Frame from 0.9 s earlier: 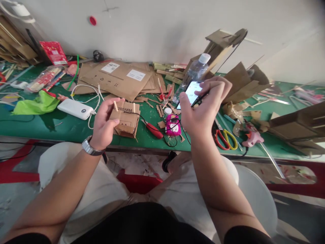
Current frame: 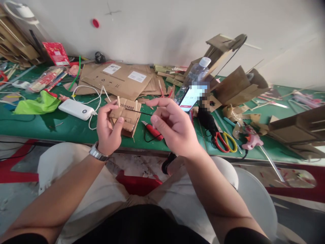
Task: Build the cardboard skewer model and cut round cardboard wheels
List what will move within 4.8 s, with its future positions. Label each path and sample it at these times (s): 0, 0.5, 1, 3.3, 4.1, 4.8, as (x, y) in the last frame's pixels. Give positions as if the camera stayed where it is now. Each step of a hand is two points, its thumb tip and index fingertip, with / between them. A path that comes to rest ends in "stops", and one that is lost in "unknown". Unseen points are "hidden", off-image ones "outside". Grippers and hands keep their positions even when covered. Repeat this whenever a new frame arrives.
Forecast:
small cardboard box model with wooden skewers: (125, 117) (124, 116) (123, 120) (103, 113) (99, 112) (109, 117)
thin black cord: (145, 114) (146, 113) (154, 125) (114, 106) (133, 130) (177, 119)
red utility knife: (153, 131) (153, 131) (153, 131) (146, 106) (150, 104) (150, 104)
left hand: (123, 117)/(119, 108) (134, 122)/(119, 110) (128, 134)/(119, 116) (99, 123)/(90, 101) (76, 114)/(72, 94) (100, 122)/(97, 102)
right hand: (150, 115)/(146, 104) (156, 113)/(151, 115) (164, 126)/(160, 127) (154, 114)/(150, 112) (138, 136)/(142, 135) unknown

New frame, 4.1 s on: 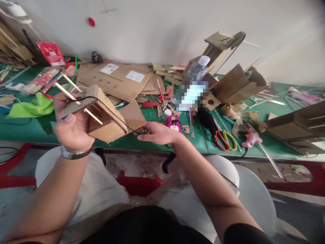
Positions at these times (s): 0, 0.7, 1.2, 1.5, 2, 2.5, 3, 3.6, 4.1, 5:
small cardboard box model with wooden skewers: (97, 114) (108, 119) (122, 125) (130, 126) (136, 128) stops
thin black cord: (133, 131) (177, 119) (205, 111) (147, 129) (147, 131) (145, 129) (141, 111) (141, 109) (141, 106) (142, 103)
left hand: (73, 117)/(68, 96) (99, 125)/(95, 104) (120, 137)/(119, 115) (128, 139)/(126, 118) (137, 140)/(134, 120) (137, 142)/(136, 120) (135, 139)/(135, 118) (135, 138)/(134, 119) (136, 136)/(133, 121) (139, 138)/(136, 123)

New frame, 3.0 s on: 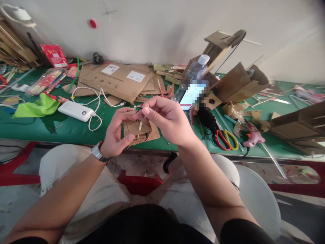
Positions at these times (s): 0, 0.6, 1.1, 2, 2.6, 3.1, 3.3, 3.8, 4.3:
thin black cord: (139, 110) (139, 107) (139, 104) (139, 101) (138, 98) (139, 98) (139, 109) (138, 110) (139, 112)
left hand: (134, 137)/(135, 117) (135, 136)/(133, 118) (135, 135)/(133, 120) (138, 137)/(135, 122) (139, 137)/(135, 123) (142, 140)/(142, 120) (143, 136)/(149, 122) (144, 137)/(155, 120) (145, 141)/(154, 121)
right hand: (140, 108)/(143, 114) (140, 108)/(143, 114) (143, 105)/(144, 111) (143, 96)/(147, 107) (142, 89)/(148, 104) (142, 91)/(146, 103) (143, 90)/(146, 100) (141, 92)/(146, 102) (144, 87)/(149, 100)

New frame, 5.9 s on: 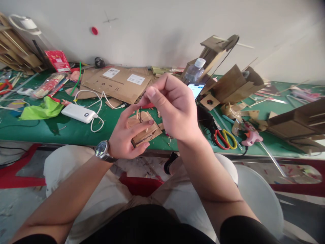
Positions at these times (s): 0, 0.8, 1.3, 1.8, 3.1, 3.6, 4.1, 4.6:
thin black cord: (141, 113) (141, 112) (139, 112) (142, 116) (142, 121) (141, 121) hidden hidden
left hand: (147, 141)/(153, 122) (147, 142)/(154, 121) (134, 141)/(124, 117) (131, 133)/(137, 135) (146, 134)/(140, 131) stops
right hand: (146, 80)/(151, 100) (144, 78)/(151, 98) (151, 108)/(154, 112) (154, 126)/(143, 124) (151, 128)/(144, 128) (150, 129)/(143, 129) (138, 132)/(132, 111) (136, 127)/(132, 115)

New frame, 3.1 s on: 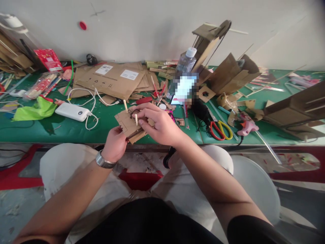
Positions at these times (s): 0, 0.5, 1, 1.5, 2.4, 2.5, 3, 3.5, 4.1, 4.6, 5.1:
right hand: (141, 120)/(134, 121) (140, 122)/(134, 123) (127, 125)/(122, 105) (125, 120)/(123, 109) (101, 101)/(117, 109) (103, 102)/(119, 109) (106, 101)/(120, 108) (108, 102)/(118, 108) (113, 103)/(119, 107) stops

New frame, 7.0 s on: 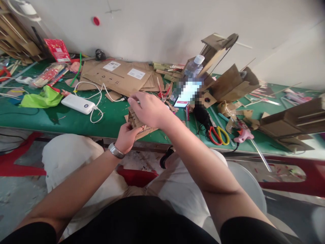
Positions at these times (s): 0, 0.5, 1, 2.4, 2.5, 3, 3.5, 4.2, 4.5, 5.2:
left hand: (147, 126)/(143, 126) (147, 130)/(142, 122) (149, 129)/(143, 122) (142, 132)/(142, 131) (142, 132)/(142, 131) (141, 133)/(143, 131) (143, 136)/(142, 133) (147, 130)/(146, 129) (145, 132)/(147, 131) (147, 129)/(147, 129)

